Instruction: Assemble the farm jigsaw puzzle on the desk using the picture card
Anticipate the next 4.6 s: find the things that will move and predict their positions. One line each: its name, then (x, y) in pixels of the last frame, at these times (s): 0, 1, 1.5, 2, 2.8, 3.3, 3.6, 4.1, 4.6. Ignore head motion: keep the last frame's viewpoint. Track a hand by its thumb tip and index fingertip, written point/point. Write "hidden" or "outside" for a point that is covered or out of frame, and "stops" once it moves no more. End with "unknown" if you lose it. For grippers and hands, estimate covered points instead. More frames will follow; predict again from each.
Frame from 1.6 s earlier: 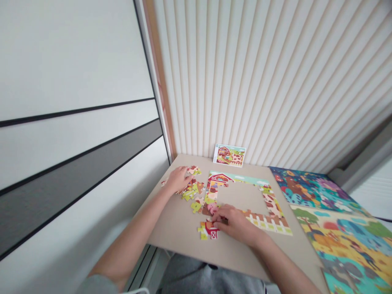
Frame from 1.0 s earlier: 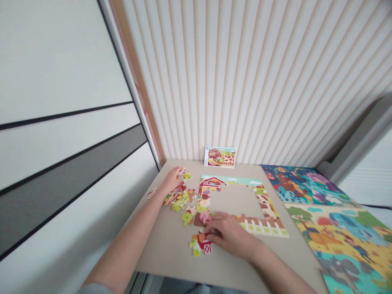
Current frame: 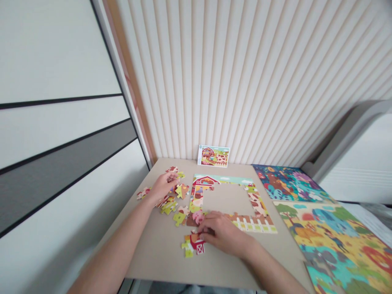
red-brown barn wall puzzle piece: (173, 177) (203, 201) (215, 197) (207, 193) stops
left hand: (180, 180)/(179, 177) (207, 202)/(212, 191) (196, 193)/(202, 190) (199, 198)/(204, 194) (199, 199)/(205, 196) (200, 200)/(205, 197) (195, 194)/(201, 191) (178, 228)/(183, 220) (178, 230)/(183, 220)
right hand: (201, 237)/(199, 238) (206, 210)/(204, 201) (220, 196)/(220, 195) (214, 195)/(215, 196) (212, 192)/(213, 198) (211, 195)/(209, 194) (217, 193)/(214, 194) (199, 258)/(193, 237) (200, 237)/(201, 234)

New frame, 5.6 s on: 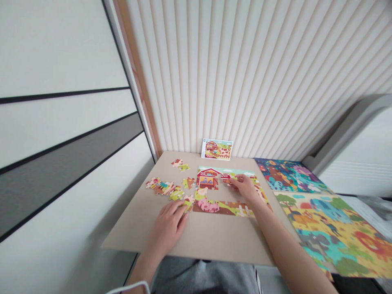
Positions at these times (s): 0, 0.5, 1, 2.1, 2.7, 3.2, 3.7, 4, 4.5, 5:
brown and green puzzle piece: (188, 183) (188, 183) (188, 183) (188, 183) (188, 183) (190, 184) (189, 180) (198, 185) (206, 193) (211, 193)
left hand: (185, 215)/(191, 206) (185, 215)/(190, 206) (186, 215)/(190, 206) (185, 214)/(187, 203) (180, 214)/(187, 202) (189, 190)/(189, 181) (190, 185)/(192, 172) (202, 192)/(202, 177) (210, 199)/(211, 190) (210, 199)/(212, 189)
right hand: (229, 178)/(234, 178) (223, 177)/(228, 175) (224, 178)/(229, 174) (218, 196)/(212, 196) (216, 201)/(210, 203) (216, 204)/(211, 207) (215, 204)/(214, 210) (215, 203)/(208, 201) (213, 201)/(211, 207) (218, 193)/(219, 202)

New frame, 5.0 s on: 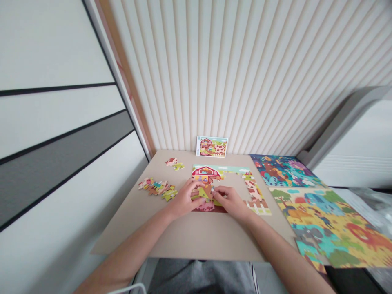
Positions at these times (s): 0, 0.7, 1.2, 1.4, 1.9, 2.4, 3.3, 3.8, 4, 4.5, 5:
brown and green puzzle piece: (205, 192) (213, 186) (207, 193) (207, 193) (206, 193) (207, 194) (207, 193) (207, 193) (207, 193) hidden hidden
pink and cream cow face puzzle piece: (145, 184) (145, 184) (145, 184) (145, 184) (145, 184) (145, 184) (147, 182) (147, 178) (154, 169) (212, 185) (211, 186)
left hand: (204, 198)/(206, 187) (191, 183)/(197, 179) (197, 195)/(200, 193) (198, 197)/(201, 195) (199, 198)/(203, 198) (199, 200)/(202, 199) (150, 181)/(142, 185) (152, 179)/(148, 176) (156, 173)/(156, 166) (213, 187)/(216, 174) (210, 193)/(211, 177)
right hand: (213, 192)/(214, 200) (218, 185)/(217, 183) (214, 192)/(212, 187) (213, 192)/(211, 187) (211, 194)/(207, 192) (212, 195)/(208, 195) (214, 194)/(213, 199) (215, 194)/(213, 199) (215, 194)/(213, 198) (217, 189)/(212, 186) (218, 188)/(217, 187)

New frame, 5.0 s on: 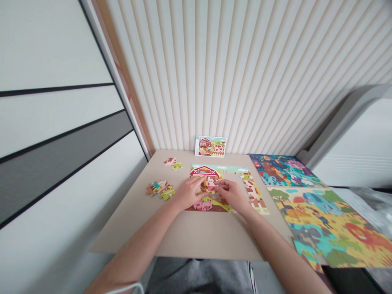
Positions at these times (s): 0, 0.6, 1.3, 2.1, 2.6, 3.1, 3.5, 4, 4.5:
pink and cream cow face puzzle piece: (209, 185) (219, 178) (228, 182) stops
left hand: (208, 192)/(209, 177) (207, 190)/(209, 178) (207, 192)/(210, 192) (208, 195)/(210, 195) (208, 195)/(210, 196) (208, 195)/(209, 196) (207, 195)/(210, 196) (186, 176)/(187, 172) (177, 171)/(174, 168)
right hand: (216, 187)/(215, 187) (226, 182)/(224, 173) (232, 184)/(230, 178) (228, 184)/(229, 183) (227, 184)/(225, 180) (228, 185)/(228, 182) (230, 184)/(229, 181) (227, 182)/(223, 182) (226, 184)/(222, 184)

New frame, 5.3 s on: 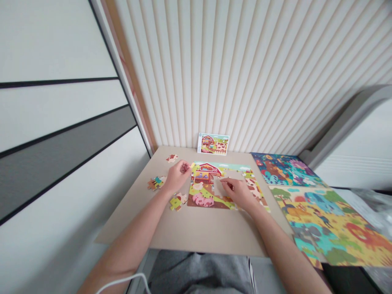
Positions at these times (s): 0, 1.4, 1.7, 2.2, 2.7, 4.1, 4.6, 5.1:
lime green pasture puzzle piece: (193, 167) (217, 182) (242, 173) (239, 173) stops
left hand: (191, 169)/(190, 168) (212, 189)/(213, 178) (212, 189)/(215, 185) (213, 190)/(214, 190) (212, 191)/(214, 191) (198, 184)/(199, 177) (164, 168)/(166, 163) (170, 195)/(172, 183)
right hand: (224, 184)/(220, 182) (224, 187)/(220, 174) (244, 177)/(243, 169) (243, 177)/(237, 175) (245, 177)/(240, 174) (232, 189)/(229, 184) (235, 180)/(232, 180) (233, 182)/(229, 183)

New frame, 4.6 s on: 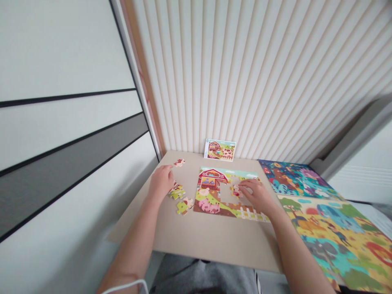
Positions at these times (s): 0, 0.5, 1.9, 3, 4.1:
green patterned puzzle piece: (177, 193) (179, 193) (226, 175) (238, 185) (236, 183)
left hand: (172, 172)/(174, 167) (177, 199)/(179, 187) (224, 177)/(221, 178) (218, 188)/(220, 192) (234, 215)/(239, 207)
right hand: (241, 187)/(238, 187) (239, 189)/(236, 190) (232, 186)/(226, 185) (241, 181)/(243, 188) (236, 180)/(233, 179)

